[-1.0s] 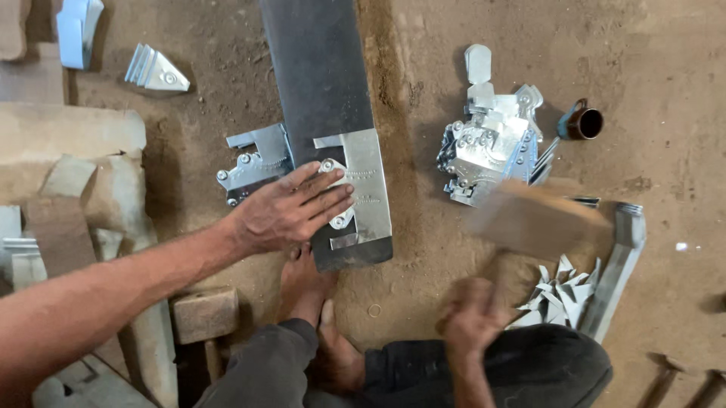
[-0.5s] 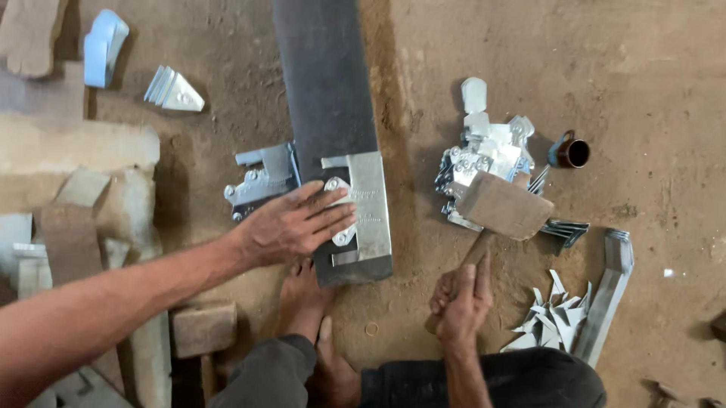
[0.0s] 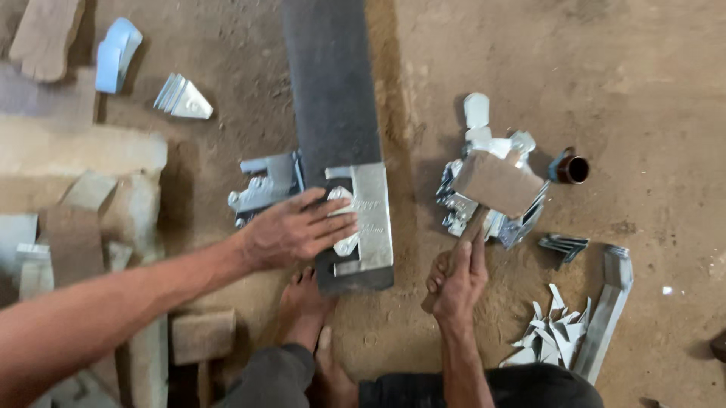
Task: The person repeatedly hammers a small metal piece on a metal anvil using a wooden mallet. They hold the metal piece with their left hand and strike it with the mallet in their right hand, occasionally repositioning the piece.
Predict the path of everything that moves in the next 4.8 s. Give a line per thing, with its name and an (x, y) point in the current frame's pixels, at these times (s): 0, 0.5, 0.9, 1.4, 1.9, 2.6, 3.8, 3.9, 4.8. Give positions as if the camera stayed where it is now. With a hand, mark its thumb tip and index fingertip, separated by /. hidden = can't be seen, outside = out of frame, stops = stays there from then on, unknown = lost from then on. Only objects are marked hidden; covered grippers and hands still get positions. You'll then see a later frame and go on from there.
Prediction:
wooden mallet: (497, 187) (463, 214) (437, 191) (468, 263) (442, 260) (421, 218) (429, 310) (429, 310) (440, 237)
embossed sheet-metal latch plate: (361, 220) (386, 235) (350, 222) (348, 224) (348, 224) (351, 224) (277, 203) (267, 205) (345, 198)
left hand: (333, 242)/(362, 225) (344, 238)/(365, 225) (333, 218)/(319, 217) (332, 221)/(318, 222) (335, 219)/(321, 223) (334, 220)/(324, 221) (270, 212)/(237, 175) (253, 207)/(238, 190) (337, 205)/(338, 207)
right hand: (448, 244)/(457, 220) (444, 281)/(469, 251) (429, 274)/(450, 237) (434, 326)/(453, 294) (427, 326)/(444, 292) (427, 310)/(441, 275) (443, 382)/(454, 350) (447, 383)/(459, 354) (434, 309)/(449, 279)

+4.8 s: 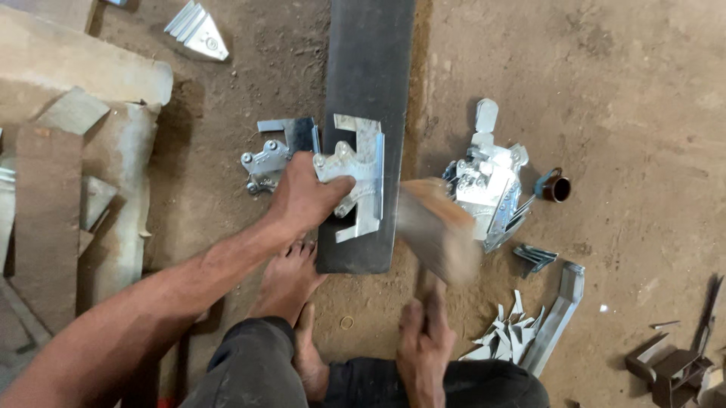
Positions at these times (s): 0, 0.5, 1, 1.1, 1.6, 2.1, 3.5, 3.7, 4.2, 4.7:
wooden mallet: (437, 231) (449, 210) (457, 215) (418, 199) (406, 247) (399, 209) (486, 235) (419, 226) (425, 233) (429, 194)
embossed sheet-metal latch plate: (354, 177) (351, 201) (346, 208) (347, 208) (345, 207) (340, 209) (370, 199) stops
left hand: (348, 182)/(346, 184) (340, 204)/(339, 201) (338, 209)/(343, 204) (338, 208)/(347, 203) (337, 209)/(341, 206) (332, 211)/(339, 205) (350, 203)/(384, 201) (331, 213)/(363, 208) stops
right hand: (421, 299)/(437, 272) (425, 278)/(446, 243) (423, 282)/(442, 245) (419, 293)/(436, 257) (417, 327)/(433, 300) (414, 292)/(432, 260) (463, 294)/(464, 273) (431, 283)/(425, 270) (432, 289)/(444, 266) (436, 246)/(448, 223)

